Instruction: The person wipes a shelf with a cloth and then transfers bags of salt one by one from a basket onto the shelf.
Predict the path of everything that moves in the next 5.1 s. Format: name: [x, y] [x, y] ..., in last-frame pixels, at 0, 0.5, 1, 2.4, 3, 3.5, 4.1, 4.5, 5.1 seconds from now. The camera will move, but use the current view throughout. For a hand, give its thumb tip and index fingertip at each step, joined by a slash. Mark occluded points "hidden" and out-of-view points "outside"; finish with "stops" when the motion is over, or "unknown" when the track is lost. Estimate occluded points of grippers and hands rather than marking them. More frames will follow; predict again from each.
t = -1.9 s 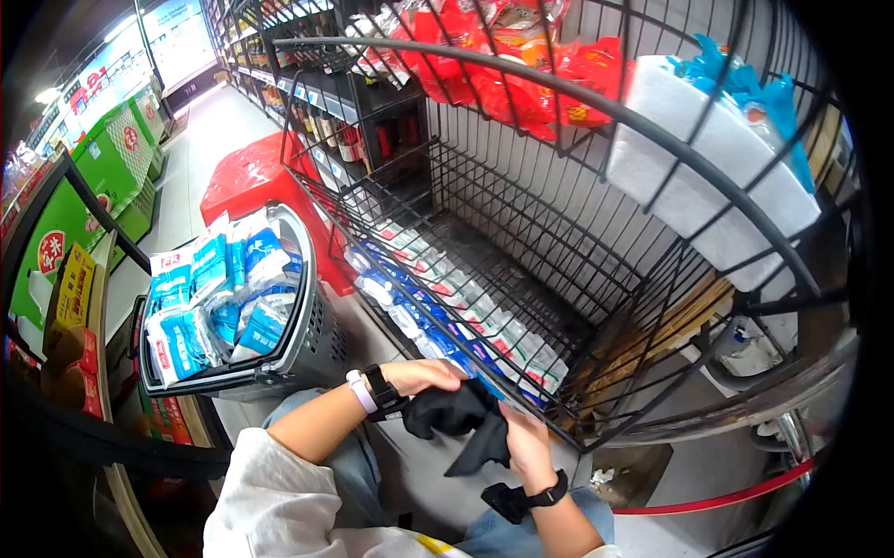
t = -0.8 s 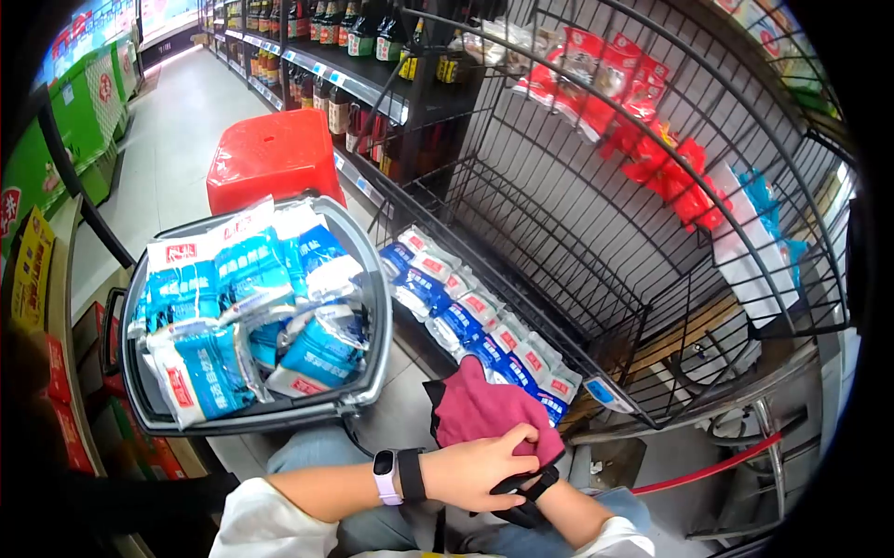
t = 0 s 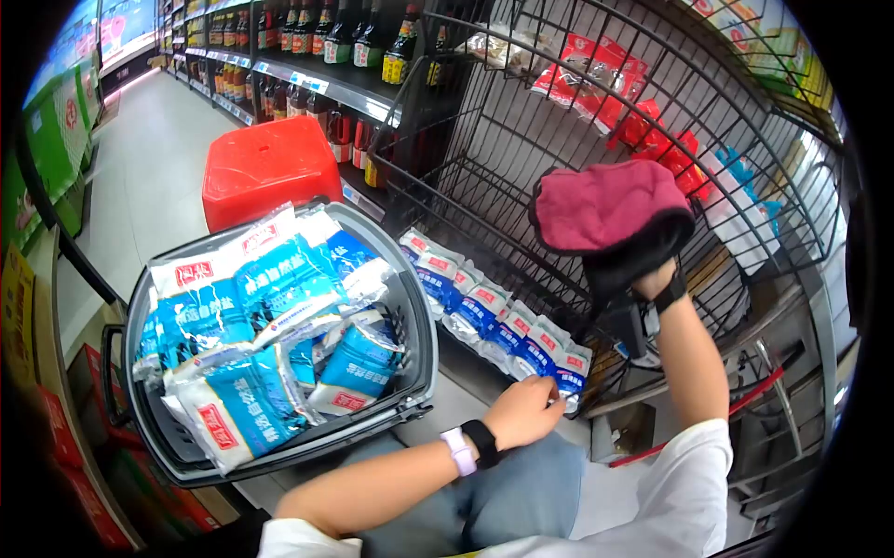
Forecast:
magenta and black cloth: [612, 220] [583, 205] [505, 121] [548, 163] [493, 143] [462, 80] [452, 124] [480, 112] [480, 111]
left hand: [561, 400]/[553, 395] [550, 401]/[541, 363] [524, 423]/[520, 384] [553, 392]/[517, 395] [504, 455]/[507, 398] [509, 431]/[520, 393] [506, 426]/[517, 395] [504, 421]/[511, 392] [504, 417]/[512, 391]
right hand: [640, 211]/[625, 212] [583, 161]/[572, 168] [516, 98]/[505, 101] [576, 128]/[559, 131] [502, 105]/[485, 115] [451, 61]/[450, 70] [457, 101]/[439, 110] [470, 95]/[456, 99] [477, 93]/[475, 93]

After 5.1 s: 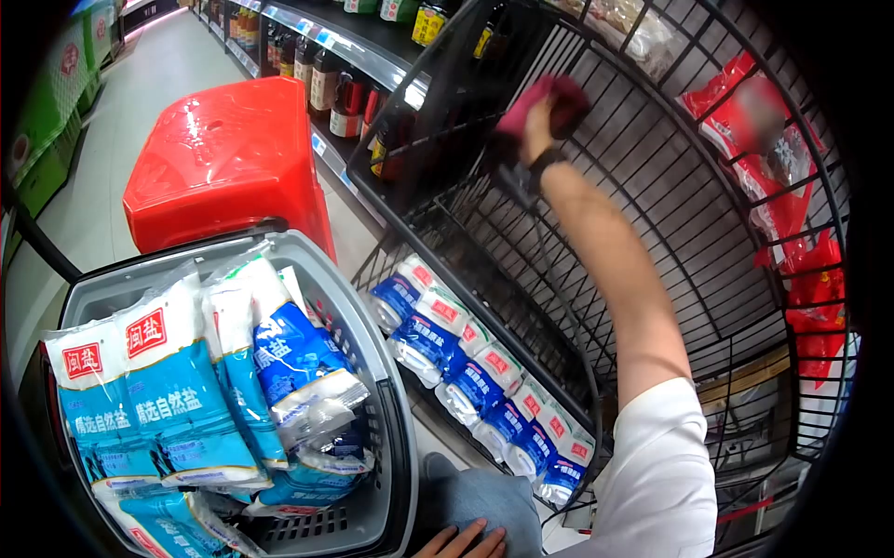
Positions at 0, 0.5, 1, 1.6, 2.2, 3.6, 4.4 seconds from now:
magenta and black cloth: [542, 109] [525, 116] [495, 179] [467, 153] [457, 108] [473, 235] [524, 205]
left hand: outside/[503, 546] outside outside outside outside outside outside
right hand: [544, 83]/[539, 82] [497, 74]/[491, 104] [462, 188]/[471, 205] [445, 218]/[441, 191] [389, 151]/[387, 138] [453, 285]/[428, 241] [518, 193]/[521, 169]

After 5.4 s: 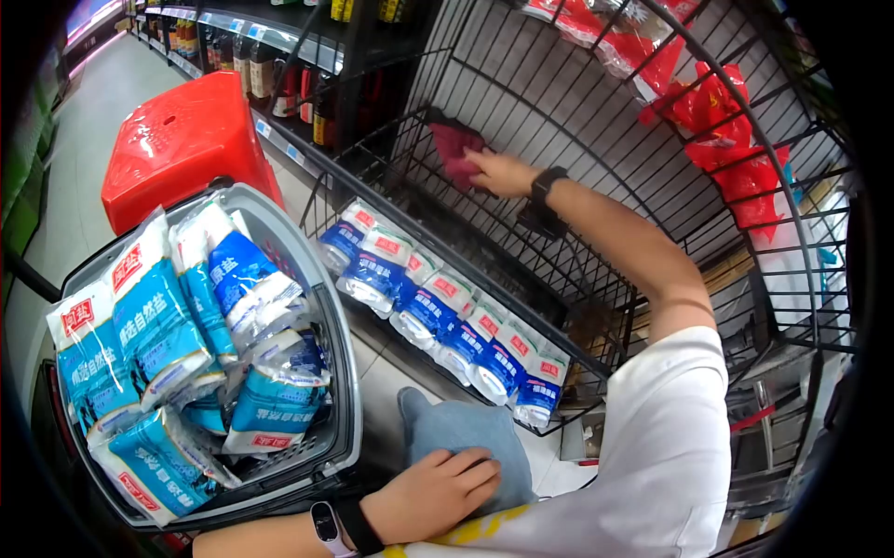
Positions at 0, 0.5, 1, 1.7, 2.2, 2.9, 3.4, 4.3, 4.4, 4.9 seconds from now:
magenta and black cloth: [457, 151] [471, 191] [500, 202] [532, 181] [513, 238] [530, 268] [577, 221] [588, 277] [596, 246] [597, 309]
left hand: [474, 502]/[494, 478] [469, 506]/[489, 483] [464, 512]/[486, 490] [472, 530]/[491, 507] [476, 518]/[496, 495] [470, 520]/[492, 494] [472, 524]/[495, 496] [466, 525]/[488, 498] stops
right hand: [472, 177]/[467, 158] [513, 219]/[505, 212] [515, 246]/[517, 228] [542, 210]/[539, 190] [531, 286]/[531, 272] [558, 321]/[550, 300] [586, 223]/[578, 209] [600, 268]/[595, 256] [603, 238]/[601, 227] [609, 327]/[604, 312]

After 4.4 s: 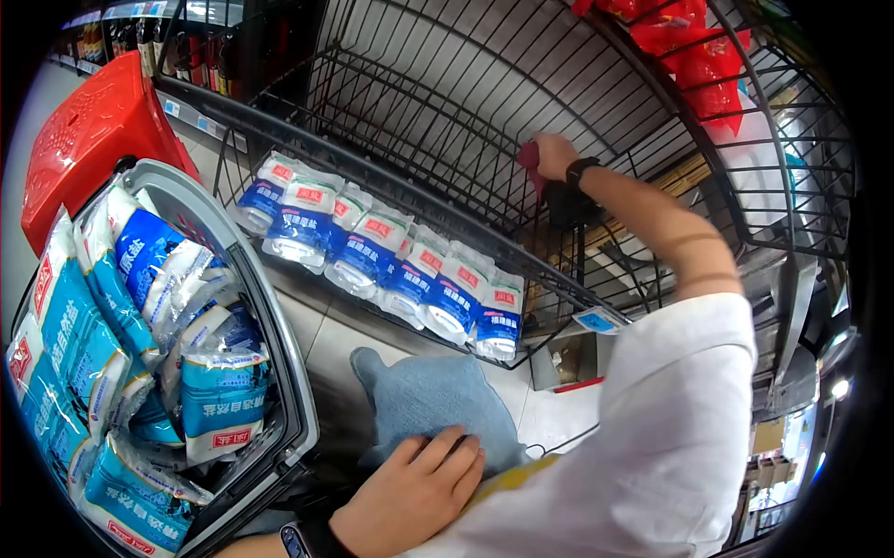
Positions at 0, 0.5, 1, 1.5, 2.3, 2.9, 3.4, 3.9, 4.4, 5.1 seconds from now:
magenta and black cloth: [534, 165] [547, 226] [592, 203] [558, 185] [573, 228] [551, 167] [551, 192] [563, 244] [460, 48] [338, 55]
left hand: [462, 491]/[474, 455] [455, 494]/[473, 457] [458, 497]/[475, 458] [465, 494]/[481, 457] [459, 504]/[480, 468] [470, 502]/[486, 465] [461, 507]/[481, 471] [466, 511]/[485, 481] [476, 491]/[493, 466] unknown
right hand: [540, 155]/[537, 144] [563, 243]/[554, 229] [611, 193]/[617, 190] [569, 195]/[577, 185] [599, 211]/[599, 204] [548, 185]/[559, 148] [574, 211]/[575, 212] [581, 244]/[578, 242] [479, 49]/[471, 40] [343, 66]/[339, 49]

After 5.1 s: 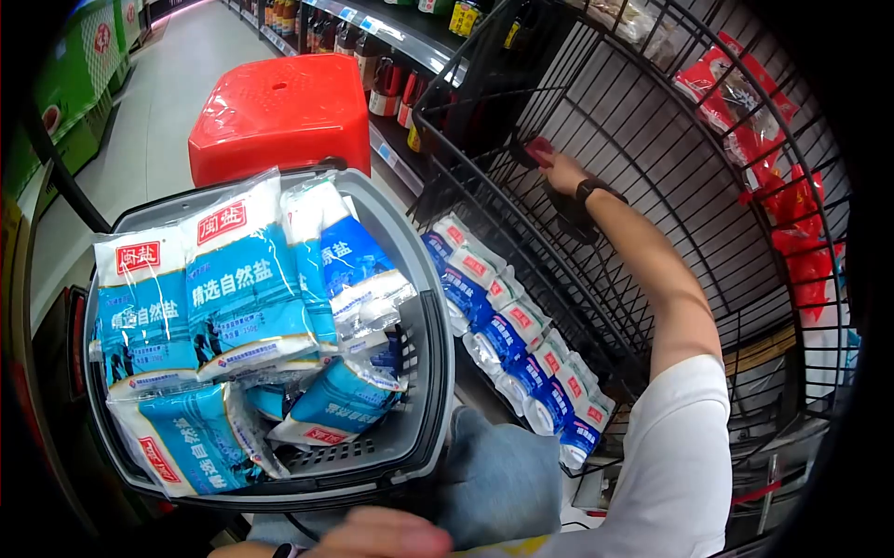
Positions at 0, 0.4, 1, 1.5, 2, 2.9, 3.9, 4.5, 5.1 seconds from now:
magenta and black cloth: [535, 151] [492, 181] [552, 106] [243, 72] [233, 102] [254, 104] stops
teal and white salt bag: [244, 276] [244, 276] [244, 276] [244, 276] [244, 276] [239, 282] [310, 292] [604, 158] [534, 166]
right hand: [538, 164]/[537, 145] [519, 201]/[498, 185] [631, 148]/[596, 122] unknown

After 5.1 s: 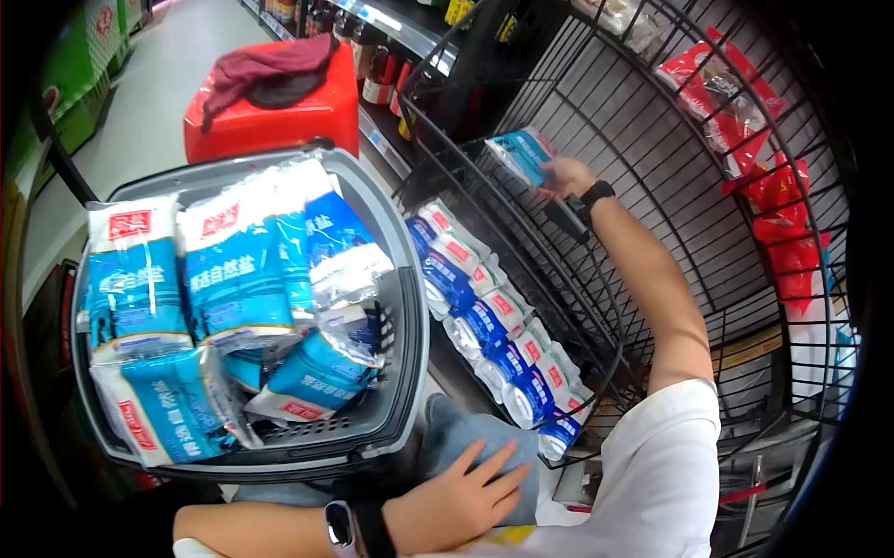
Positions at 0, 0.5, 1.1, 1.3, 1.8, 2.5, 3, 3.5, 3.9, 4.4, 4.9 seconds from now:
teal and white salt bag: [521, 156] [522, 150] [523, 136] stops
teal and white salt bag: [235, 265] [235, 265] [235, 265] [235, 265] [235, 265] [235, 265] [231, 262] [212, 232] [552, 135] [520, 143] [520, 143]
left hand: [487, 514]/[515, 487] [489, 514]/[493, 492] outside/[587, 542] outside unknown
right hand: [539, 162]/[536, 163] [532, 157]/[534, 156] [544, 147]/[552, 143] [539, 147]/[562, 101] [342, 513]/[298, 410] [387, 270]/[381, 259] [203, 310]/[277, 287] [193, 268]/[231, 256] [558, 140]/[545, 157] [541, 164]/[536, 179] [159, 331]/[203, 325]

